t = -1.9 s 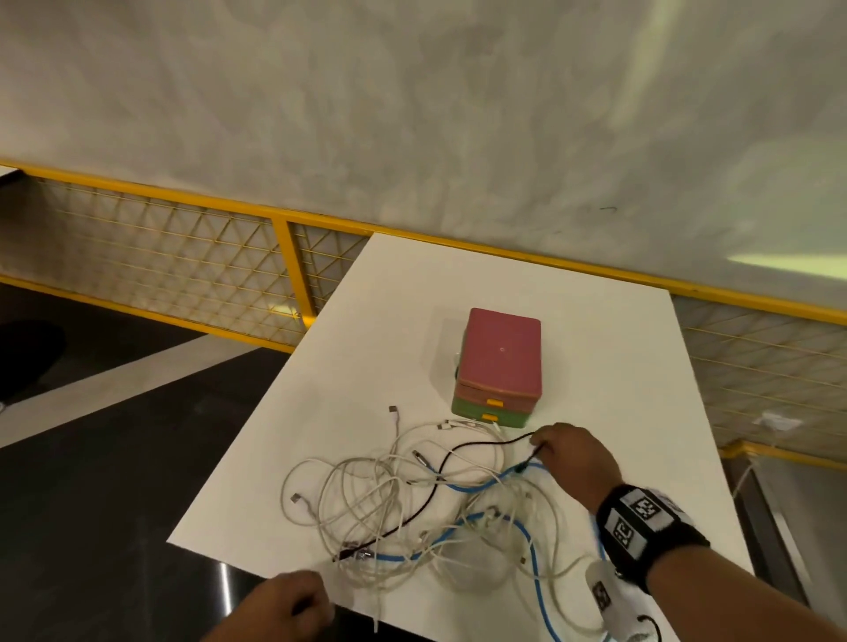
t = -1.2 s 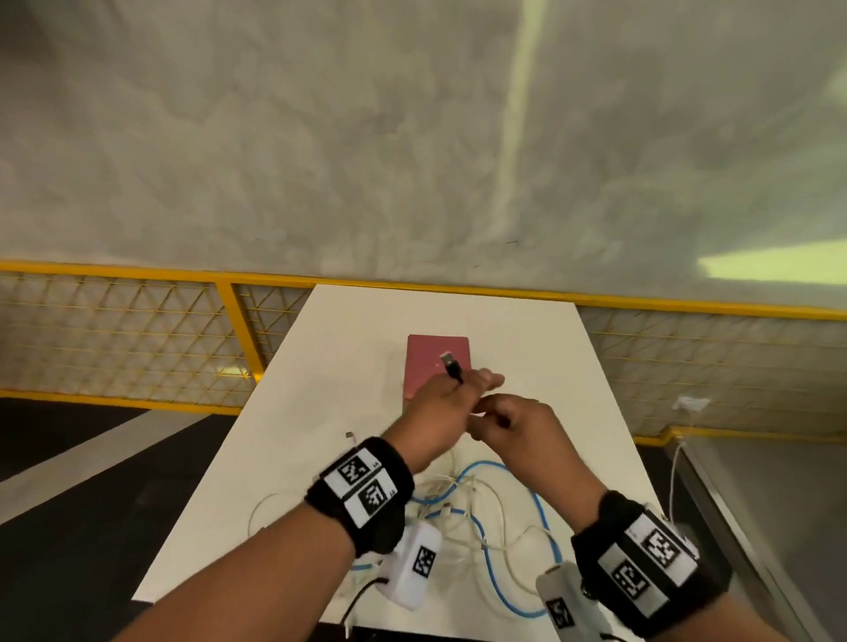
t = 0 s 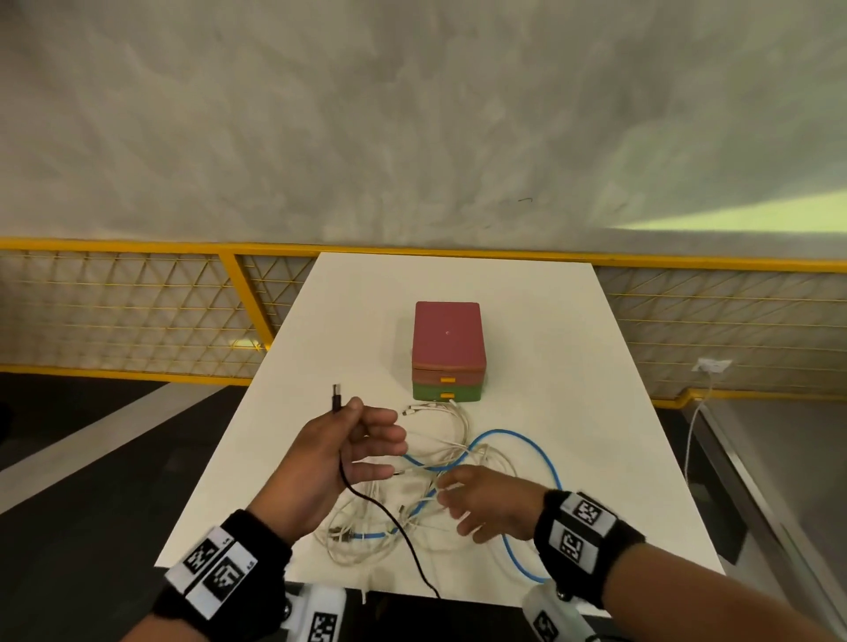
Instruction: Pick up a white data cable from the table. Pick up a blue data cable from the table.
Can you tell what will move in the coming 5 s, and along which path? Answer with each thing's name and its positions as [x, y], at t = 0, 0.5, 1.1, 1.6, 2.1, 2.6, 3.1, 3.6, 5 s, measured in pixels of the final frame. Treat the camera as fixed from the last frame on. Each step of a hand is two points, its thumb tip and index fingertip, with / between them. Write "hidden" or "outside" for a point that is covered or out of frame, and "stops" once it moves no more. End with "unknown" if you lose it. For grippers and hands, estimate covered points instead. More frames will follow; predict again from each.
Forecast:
black data cable: [384, 511] [366, 516] [463, 438] [460, 477] [501, 472] [482, 482] [435, 456] [462, 506] [428, 500]
white data cable: [397, 500] [438, 475] [497, 412] [471, 417] [488, 436] [477, 428] [507, 448] [537, 457] [524, 489]
left hand: [355, 400]/[394, 420] [371, 386]/[402, 401] [494, 310]/[537, 332] [493, 300]/[532, 317] [465, 293]/[503, 309] [524, 314]/[555, 363] [498, 263]/[519, 340] [527, 393]/[521, 431] [483, 371]/[479, 392]
right hand: [440, 499]/[436, 497] [460, 449]/[452, 447] [504, 376]/[489, 351] [482, 422]/[480, 437] [493, 393]/[499, 397] [532, 325]/[515, 326] [533, 341]/[525, 329] [520, 360]/[498, 359] [508, 410]/[525, 398]

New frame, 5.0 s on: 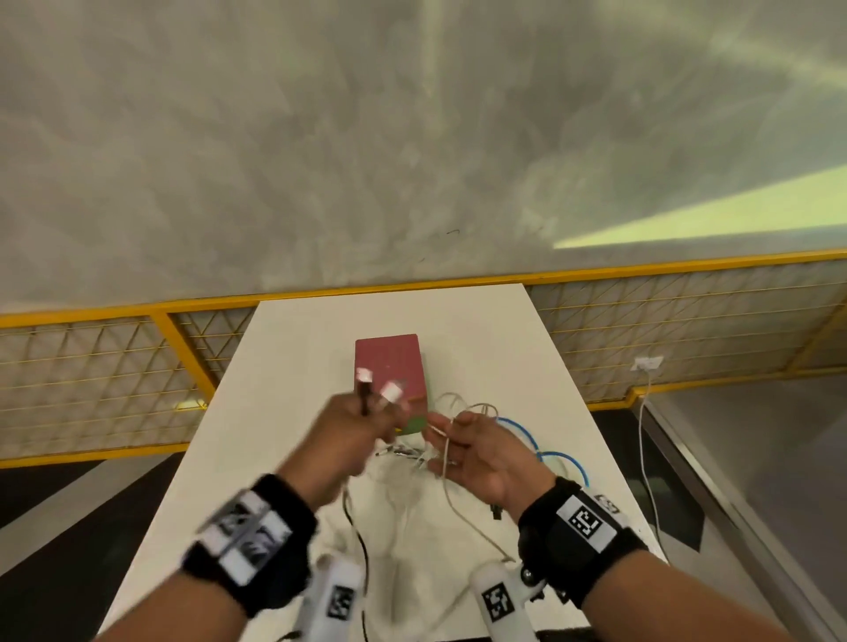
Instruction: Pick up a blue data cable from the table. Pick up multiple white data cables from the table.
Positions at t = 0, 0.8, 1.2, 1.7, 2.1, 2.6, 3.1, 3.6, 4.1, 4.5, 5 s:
black data cable: [360, 543] [346, 525] [351, 591] [383, 571] [389, 533] [349, 604] [387, 543] [417, 503] [374, 579] [216, 583] [382, 545]
white data cable: [457, 514] [421, 513] [403, 529] [396, 599] [407, 543] [376, 609] [402, 485] [423, 490] [360, 553] [246, 572] [412, 563]
blue data cable: [540, 450] [540, 450] [540, 450] [540, 450] [540, 450] [536, 457] [473, 417] [500, 417] [438, 452] [391, 495] [431, 524]
left hand: [405, 403]/[401, 425] [382, 560]/[349, 561] [422, 475]/[410, 480] [395, 625]/[390, 626] [419, 565]/[408, 577] [391, 504]/[401, 520] [412, 442]/[430, 472] [419, 372]/[425, 388] [379, 413]/[350, 469] [300, 425]/[292, 456] [446, 465]/[437, 461]
right hand: [442, 437]/[455, 422] [459, 424]/[463, 406] [422, 448]/[422, 428] [470, 438]/[466, 423] [473, 534]/[474, 534] [466, 474]/[474, 479] [475, 400]/[475, 400] [417, 431]/[418, 414] [490, 391]/[478, 389] [475, 410]/[473, 396] [447, 389]/[429, 394]

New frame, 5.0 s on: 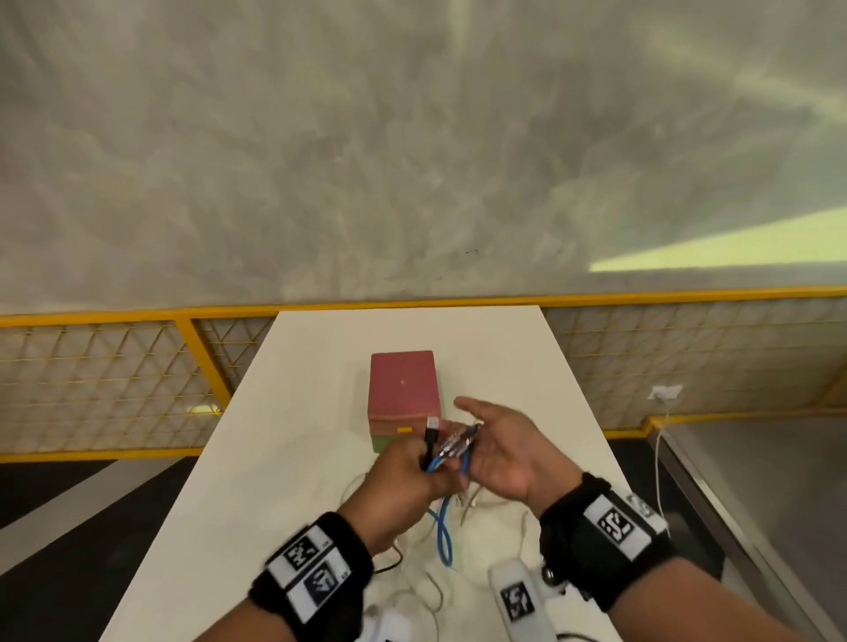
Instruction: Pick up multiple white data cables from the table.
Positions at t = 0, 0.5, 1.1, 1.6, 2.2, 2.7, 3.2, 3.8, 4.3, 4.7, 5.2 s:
black data cable: [394, 561] [263, 547] [276, 548] [295, 484] [345, 540] [401, 501] [467, 511] [464, 495] [447, 466] [425, 497] [429, 542]
white data cable: [423, 582] [365, 600] [399, 593] [329, 609] [349, 578] [387, 531] hidden hidden hidden hidden hidden
blue data cable: [445, 543] [451, 616] [446, 495] [347, 590] [366, 464] [411, 454] [477, 498] [499, 476] [487, 515] [505, 601] [473, 554]
white data cable: hidden hidden hidden [489, 446] [486, 456] [492, 460] [501, 473] [484, 460] [482, 462] [503, 480] [477, 542]
left hand: [460, 483]/[452, 478] [402, 476]/[380, 483] [406, 621]/[402, 613] [356, 506]/[316, 512] [329, 440]/[360, 462] [397, 405]/[441, 449] [463, 410]/[498, 448] [452, 381]/[469, 418] [446, 385]/[476, 400] [468, 503]/[458, 563] [443, 455]/[445, 474]
right hand: [464, 406]/[446, 411] [440, 448]/[432, 419] [496, 405]/[523, 376] [443, 543]/[421, 532] [494, 432]/[491, 440] [491, 456]/[487, 436] [491, 466]/[484, 460] [500, 476]/[493, 475] [489, 456]/[464, 515] [523, 420]/[516, 422] [456, 453]/[448, 454]

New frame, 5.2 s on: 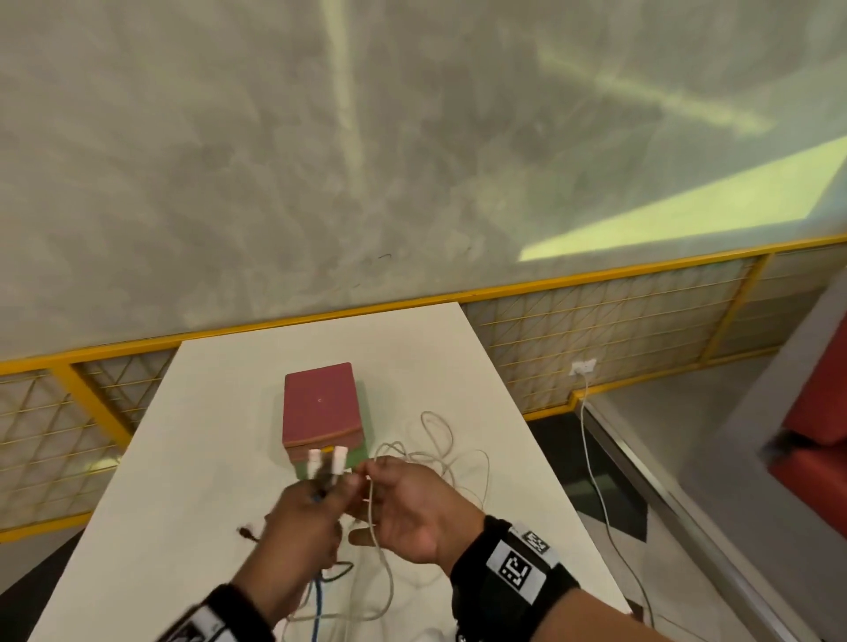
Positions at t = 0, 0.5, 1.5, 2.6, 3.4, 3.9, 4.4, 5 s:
black data cable: [341, 572] [260, 575] [256, 528] [256, 550] [301, 583] [284, 552] [319, 525] [321, 515]
white data cable: hidden hidden hidden hidden [279, 638] [263, 601] hidden hidden
blue data cable: [319, 602] outside [314, 634] outside [289, 633] [285, 604] [333, 561] [336, 595]
white data cable: [384, 563] [373, 529] [360, 581] [372, 609] [328, 620] [334, 600] hidden hidden
white data cable: hidden hidden hidden hidden [401, 482] [395, 479] [356, 454] [360, 508]
left hand: [351, 475]/[354, 495] outside [380, 488]/[369, 497] [392, 567]/[372, 563] [295, 474]/[331, 512] [285, 441]/[317, 451] [369, 373]/[383, 379] [342, 411]/[358, 444]
right hand: [366, 470]/[356, 473] [399, 433]/[389, 434] [371, 435]/[353, 448] [381, 451]/[370, 449] [403, 516]/[412, 511] [389, 424]/[399, 433] [341, 353]/[351, 363] [340, 451]/[347, 456]

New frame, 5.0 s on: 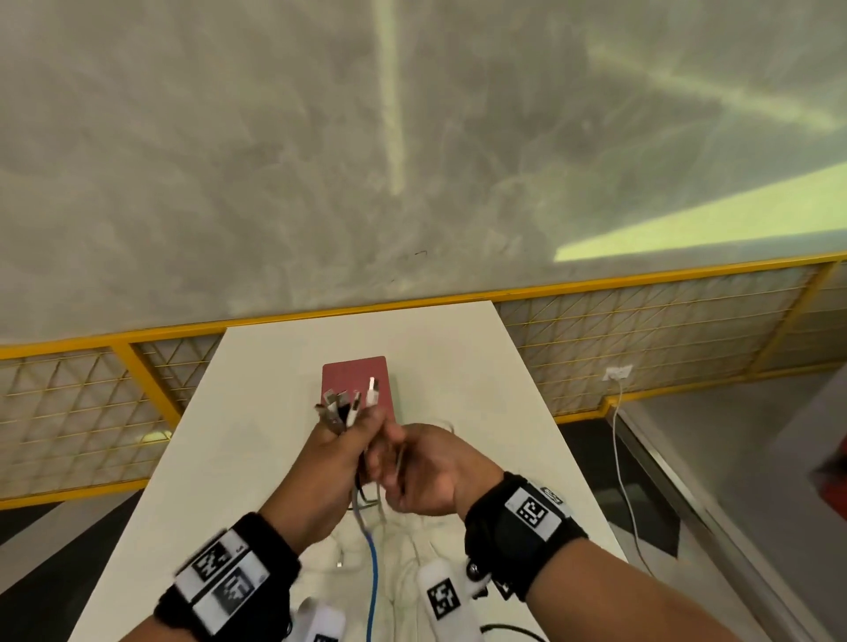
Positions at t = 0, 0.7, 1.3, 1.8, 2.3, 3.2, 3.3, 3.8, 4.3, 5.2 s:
black data cable: [363, 500] [338, 552] [319, 534] [349, 574] [312, 613] [291, 623] [306, 597] [305, 555] [315, 531] [345, 525]
blue data cable: [375, 576] [333, 579] [328, 593] [324, 605] outside outside outside [273, 607] [278, 575] [320, 538]
white data cable: [397, 496] [382, 510] [396, 503] [374, 578] [428, 508] [401, 502] [411, 522] [335, 578] [338, 572] [370, 576]
white data cable: hidden hidden hidden hidden hidden hidden hidden [429, 499] [414, 497] [415, 473]
left hand: [384, 403]/[398, 436] [377, 423]/[377, 435] [361, 626]/[333, 632] [393, 463]/[395, 451] [307, 489]/[311, 503] [347, 583]/[340, 565] [335, 549]/[334, 531] [270, 416]/[302, 447] [267, 423]/[307, 448] [367, 400]/[379, 411]
right hand: [378, 441]/[385, 447] [371, 420]/[350, 420] [421, 408]/[409, 409] [367, 448]/[351, 442] [407, 419]/[399, 417] [442, 414]/[433, 413] [438, 444]/[431, 442] [474, 621]/[462, 608] [443, 471]/[432, 468] [429, 411]/[425, 403]

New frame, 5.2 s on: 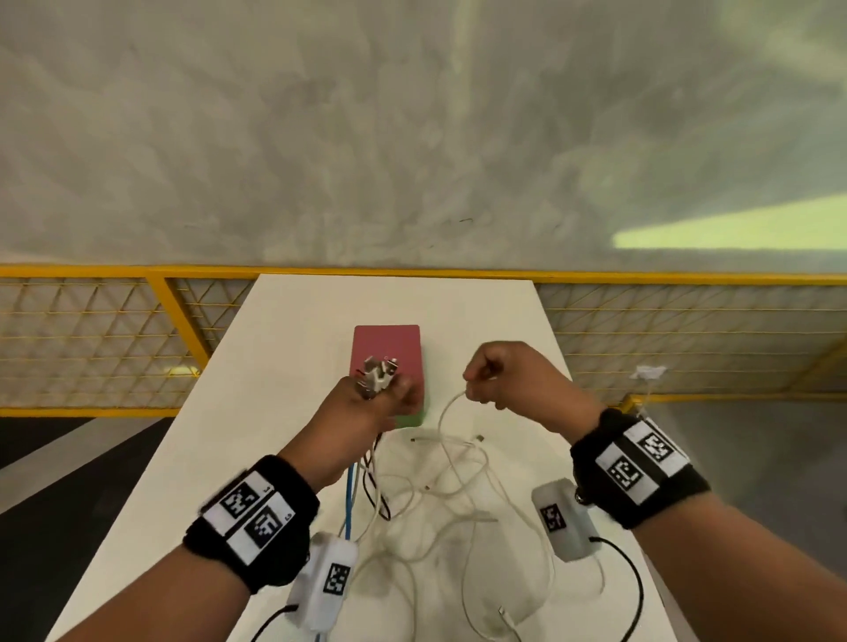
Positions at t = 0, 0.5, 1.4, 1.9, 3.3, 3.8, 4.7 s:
black data cable: [376, 500] [411, 517] [314, 565] [368, 551] [315, 612] [302, 572] [326, 523]
blue data cable: [349, 510] [394, 514] [308, 549] [363, 541] [292, 597] [298, 598] [314, 519]
white data cable: [397, 556] [420, 554] [354, 543] hidden hidden [369, 549] [383, 489]
white data cable: [453, 457] [461, 478] [430, 446] [433, 494] [456, 477] [490, 614] [425, 541]
left hand: [411, 374]/[420, 386] [458, 387]/[477, 401] [295, 275]/[305, 316] [451, 448]/[455, 426] [410, 574]/[391, 556] [343, 433]/[335, 441] [337, 374]/[360, 400]
right hand: [472, 393]/[469, 384] [451, 372]/[431, 361] [477, 403]/[474, 393] [450, 379]/[429, 384] [508, 369]/[509, 367] [489, 549]/[478, 552] [481, 439]/[489, 437]

